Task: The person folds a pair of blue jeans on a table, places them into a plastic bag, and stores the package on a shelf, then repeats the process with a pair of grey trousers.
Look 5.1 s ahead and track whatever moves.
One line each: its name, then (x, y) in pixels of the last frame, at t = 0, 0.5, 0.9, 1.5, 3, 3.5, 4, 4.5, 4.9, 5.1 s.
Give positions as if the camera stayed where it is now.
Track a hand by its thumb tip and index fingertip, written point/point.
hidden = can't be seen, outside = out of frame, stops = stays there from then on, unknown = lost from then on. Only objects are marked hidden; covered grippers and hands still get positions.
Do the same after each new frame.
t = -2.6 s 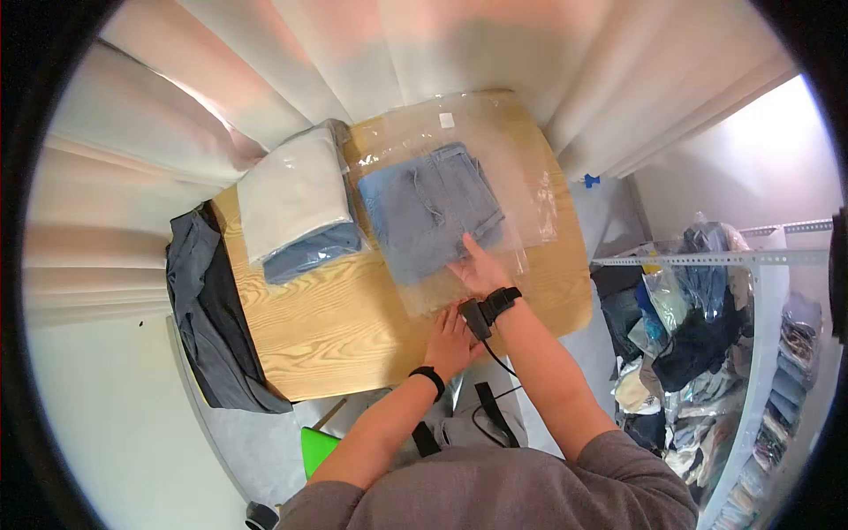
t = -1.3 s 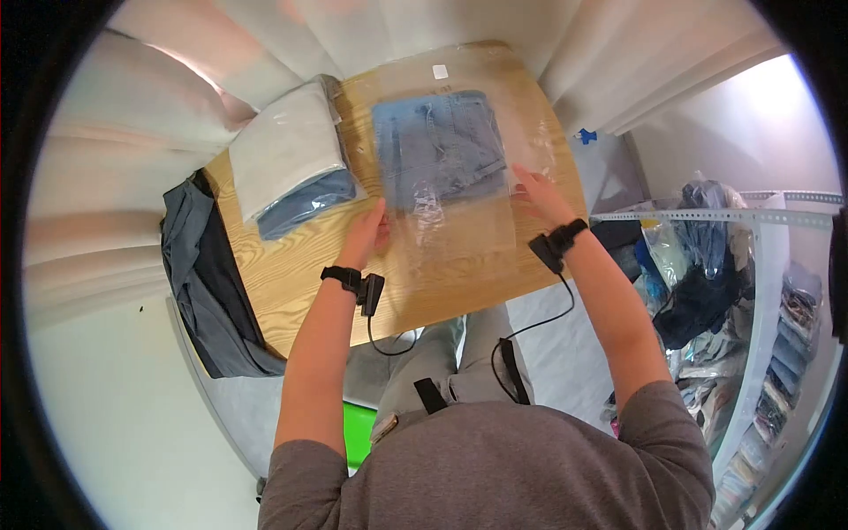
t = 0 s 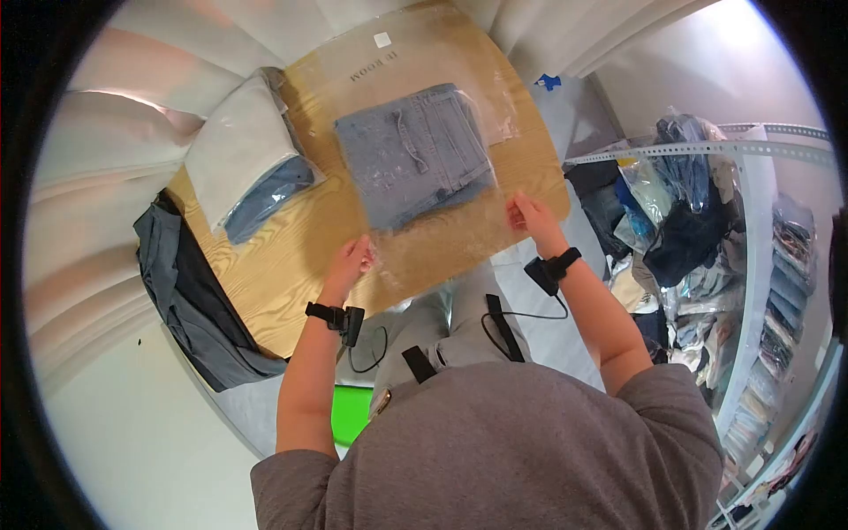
left hand: (365, 237)/(371, 249) (366, 240)/(372, 251) (345, 251)/(340, 233) (370, 252)/(376, 245) (423, 215)/(421, 178) (424, 210)/(422, 173) unknown
right hand: (518, 194)/(506, 209) (502, 203)/(502, 216) (519, 218)/(512, 196) (512, 212)/(498, 212) (445, 205)/(435, 179) (443, 202)/(433, 176) (444, 191)/(429, 170) (444, 190)/(427, 168) (457, 200)/(445, 171) (474, 222)/(462, 192)

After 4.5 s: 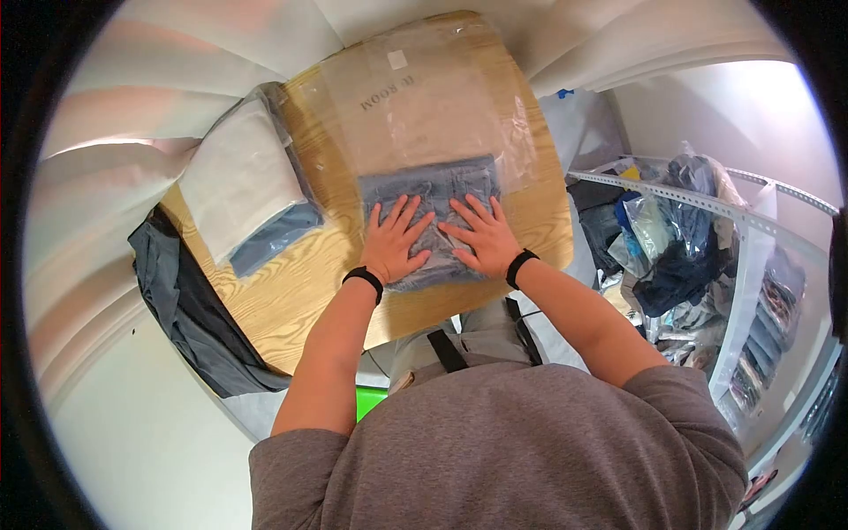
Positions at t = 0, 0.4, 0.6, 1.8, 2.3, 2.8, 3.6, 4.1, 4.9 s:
blue jeans in clear plastic bag: (433, 220) (433, 229) (434, 228) (426, 142) (432, 245) (444, 296) (673, 381) (763, 386) (770, 303)
right hand: (458, 250)/(443, 225) (470, 261)/(462, 234) (483, 279)/(476, 253) (492, 157)/(491, 130) (496, 215)/(488, 215) (483, 313)/(472, 294) (666, 409)/(661, 383) (752, 392)/(751, 380) (783, 271)/(779, 264)

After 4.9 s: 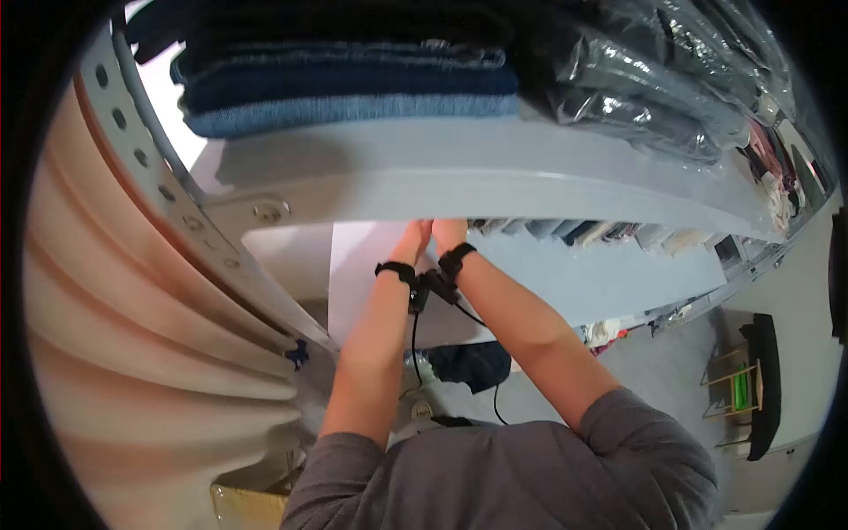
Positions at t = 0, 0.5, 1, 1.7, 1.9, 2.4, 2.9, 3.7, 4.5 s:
blue jeans in clear plastic bag: (468, 268) (436, 228) (438, 176) stops
left hand: (434, 212)/(438, 209) (429, 195)/(424, 186) (409, 230)/(396, 222) (424, 440)/(414, 443) (422, 527)/outside outside outside outside outside
right hand: (440, 200)/(433, 202) (438, 197)/(436, 192) (434, 240)/(435, 226) (515, 336)/(504, 335) (511, 363)/(501, 363) outside outside outside outside

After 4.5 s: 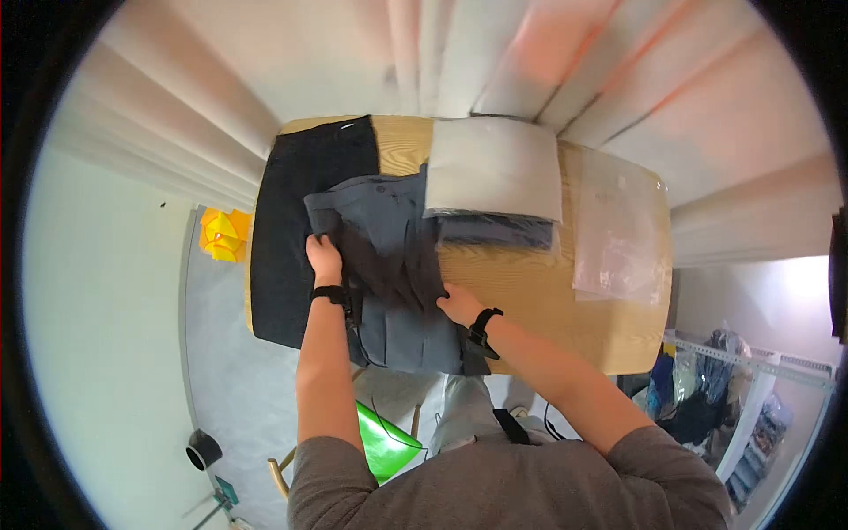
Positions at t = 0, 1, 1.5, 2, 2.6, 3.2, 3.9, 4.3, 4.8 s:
grey trousers: (391, 272) outside outside outside outside outside outside outside outside
left hand: (326, 235)/(319, 234) outside (681, 528)/(691, 520) (698, 520)/(698, 509) outside/(690, 525) outside outside outside outside
right hand: (440, 299)/(441, 288) outside/(650, 525) outside outside outside outside outside outside outside

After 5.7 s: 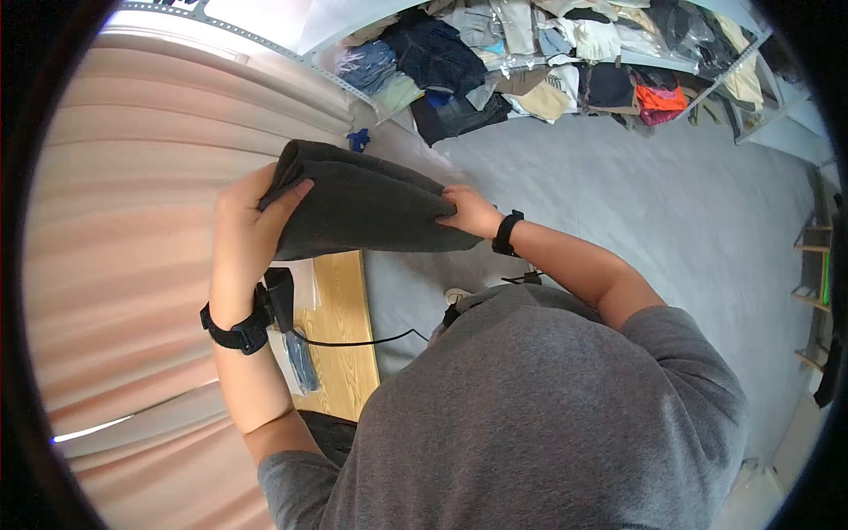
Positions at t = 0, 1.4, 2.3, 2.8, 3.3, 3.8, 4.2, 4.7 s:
grey trousers: (364, 205) (288, 425) (325, 403) (381, 369) (329, 388) (322, 388) (312, 384) (311, 364)
left hand: (301, 185)/(298, 173) (253, 508)/(250, 502) (352, 473)/(359, 474) (363, 483)/(372, 487) (356, 471)/(353, 473) (332, 423)/(326, 423) (306, 391)/(302, 388) (324, 318)/(322, 311)
right hand: (442, 223)/(443, 204) (379, 257)/(382, 254) (286, 313)/(287, 310) (309, 297)/(303, 290) (296, 313)/(293, 309) (301, 316)/(302, 306) (319, 287)/(326, 282) (344, 315)/(341, 311)

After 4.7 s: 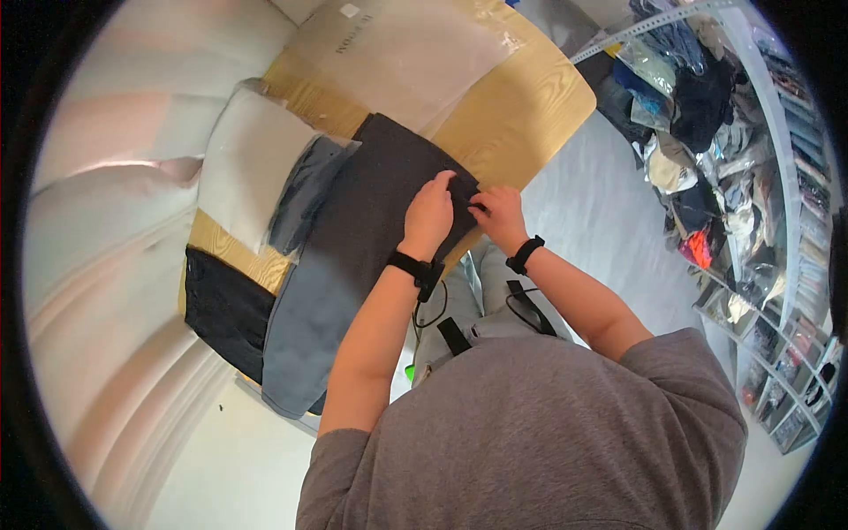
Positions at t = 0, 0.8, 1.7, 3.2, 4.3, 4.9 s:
grey trousers: (351, 245) (357, 229) (361, 225) (387, 248) (347, 303) (372, 282)
left hand: (446, 192)/(446, 178) (459, 184)/(459, 177) (369, 122)/(366, 119) (312, 300)/(302, 292) (286, 347)/(275, 346) (301, 386)/(293, 395)
right hand: (472, 211)/(475, 203) (481, 194)/(485, 195) (477, 192)/(489, 189) (440, 111)/(427, 102) (387, 242)/(363, 223) (389, 242)/(356, 218)

